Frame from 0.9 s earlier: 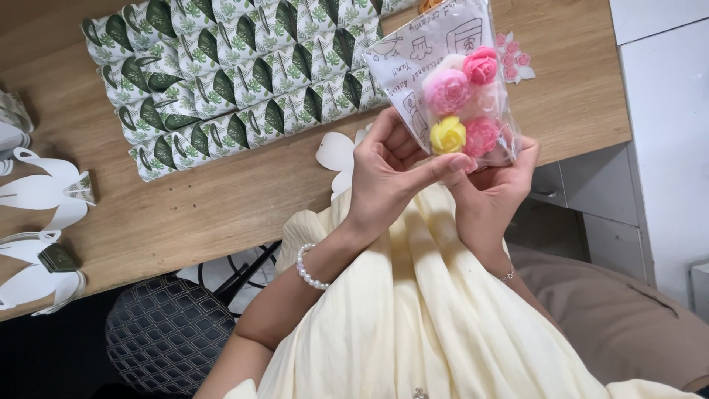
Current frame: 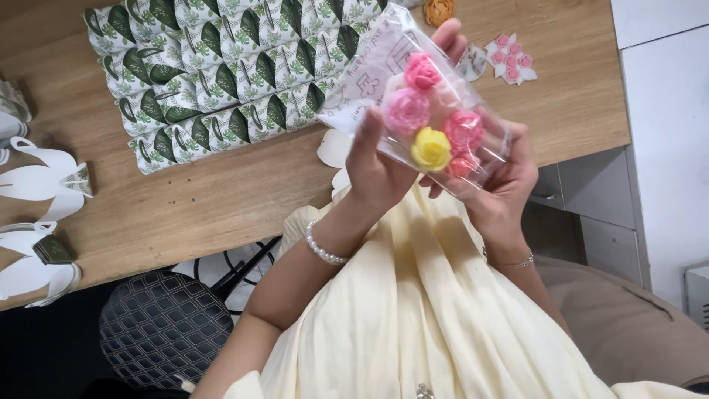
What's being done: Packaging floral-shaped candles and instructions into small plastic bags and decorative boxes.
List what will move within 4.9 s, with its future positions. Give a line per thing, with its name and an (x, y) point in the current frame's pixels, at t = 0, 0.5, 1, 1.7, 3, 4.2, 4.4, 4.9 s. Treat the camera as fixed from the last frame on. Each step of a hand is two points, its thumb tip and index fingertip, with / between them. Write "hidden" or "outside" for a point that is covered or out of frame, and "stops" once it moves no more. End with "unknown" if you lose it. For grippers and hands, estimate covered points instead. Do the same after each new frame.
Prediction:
clear plastic bag with instruction sheet: (412, 102) (412, 99) (442, 109) (435, 101) (431, 159) (394, 204) (387, 187) (391, 167)
pink and yellow multi-rose candle: (433, 116) (422, 110) (446, 109) (430, 99) (432, 165) (392, 201) (390, 182) (427, 153)
left hand: (374, 119)/(433, 47) (411, 98)/(460, 76) (452, 143)/(500, 98) (448, 141)/(444, 111) (435, 157)/(433, 112) (384, 193)/(388, 156) (370, 184)/(371, 154) (371, 176)/(366, 133)
right hand: (447, 175)/(478, 120) (428, 163)/(457, 124) (463, 147)/(496, 117) (513, 116)/(502, 99) (482, 106)/(479, 105) (418, 192)/(396, 171) (417, 176)/(399, 156) (457, 144)/(446, 125)

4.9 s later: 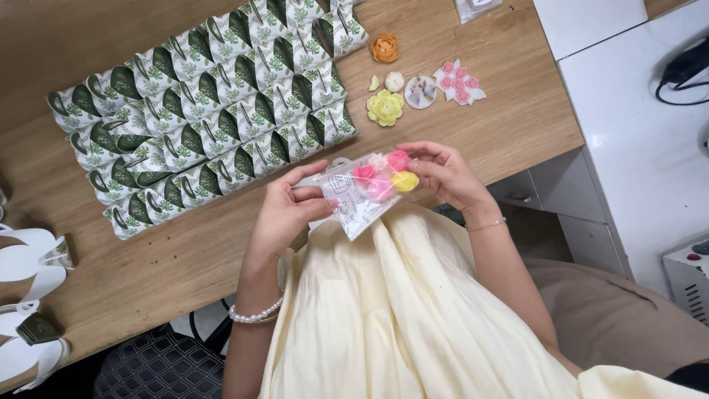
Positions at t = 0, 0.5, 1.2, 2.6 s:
clear plastic bag with instruction sheet: (352, 194) (317, 178) (312, 178) (323, 177)
pink and yellow multi-rose candle: (385, 175) (413, 139) (417, 145) hidden
round white candle with dried petals: (421, 91) (421, 91) (421, 91) (389, 135)
left hand: (333, 205)/(325, 164) (289, 189)/(281, 146) (291, 192)/(286, 162) (303, 196)/(296, 161)
right hand: (411, 163)/(399, 147) (432, 141)/(435, 126) (429, 137)/(438, 118) (407, 130)/(401, 109)

